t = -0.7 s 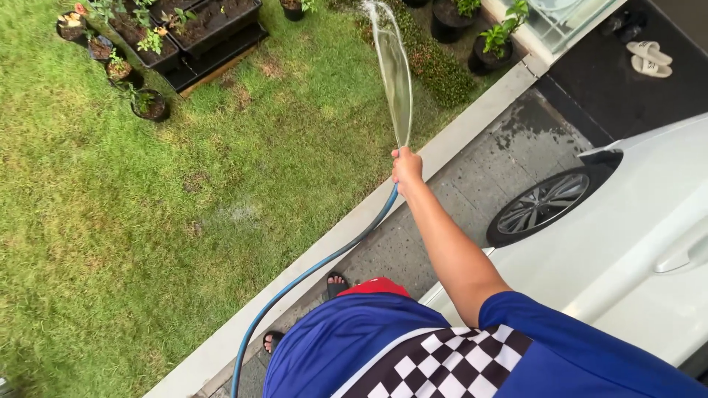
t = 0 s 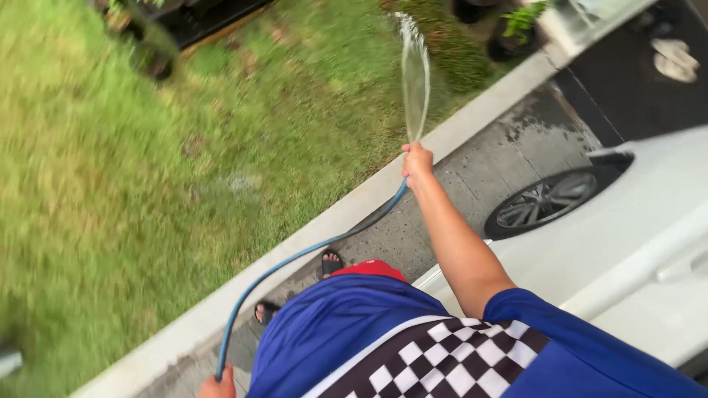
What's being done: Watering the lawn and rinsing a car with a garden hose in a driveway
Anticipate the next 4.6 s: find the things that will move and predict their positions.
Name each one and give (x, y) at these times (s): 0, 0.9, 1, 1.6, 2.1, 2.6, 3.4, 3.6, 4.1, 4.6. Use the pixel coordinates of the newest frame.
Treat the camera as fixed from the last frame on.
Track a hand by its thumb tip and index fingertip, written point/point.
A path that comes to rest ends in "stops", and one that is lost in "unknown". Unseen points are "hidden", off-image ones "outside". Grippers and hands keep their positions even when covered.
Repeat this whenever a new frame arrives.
blue garden hose: (310, 250) (296, 262) (295, 264) (301, 257) (306, 254) (299, 255) (247, 300) (231, 320) (208, 328) (213, 336)
left hand: (231, 361)/(226, 386) (238, 367)/(243, 386) (239, 367)/(244, 387) (240, 367)/(244, 385) (238, 365)/(239, 385) (233, 366)/(237, 388) (195, 391)/outside outside outside outside
right hand: (415, 146)/(403, 149) (378, 142)/(370, 148) (370, 145)/(362, 151) (403, 141)/(394, 143) (418, 134)/(409, 137) (404, 142)/(396, 145) (318, 194)/(313, 202) (294, 210)/(291, 219) (267, 216)/(264, 224) (246, 228)/(249, 235)

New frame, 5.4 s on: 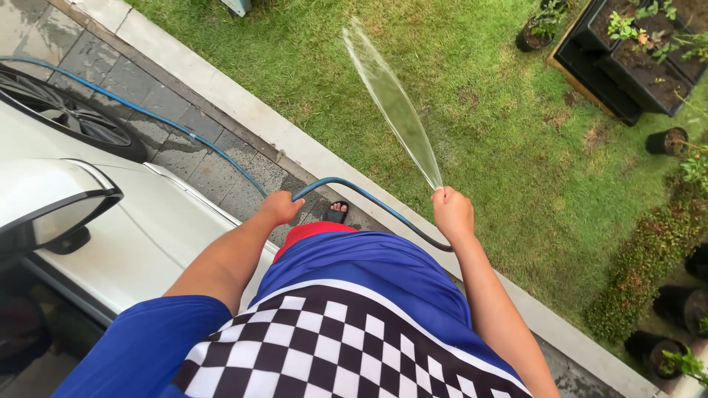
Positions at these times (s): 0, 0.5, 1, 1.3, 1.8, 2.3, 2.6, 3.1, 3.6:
blue garden hose: (374, 200) (374, 194) (375, 182) (373, 178) (370, 178) (373, 180) (371, 188) (388, 204) (382, 203)
right hand: (438, 191)/(432, 203) (438, 178)/(430, 189) (462, 147)/(447, 153) (458, 138)/(444, 144) (438, 135)/(426, 143) (440, 146)/(428, 152) (462, 171)/(448, 173) (503, 203)/(489, 201) (495, 190)/(480, 190)

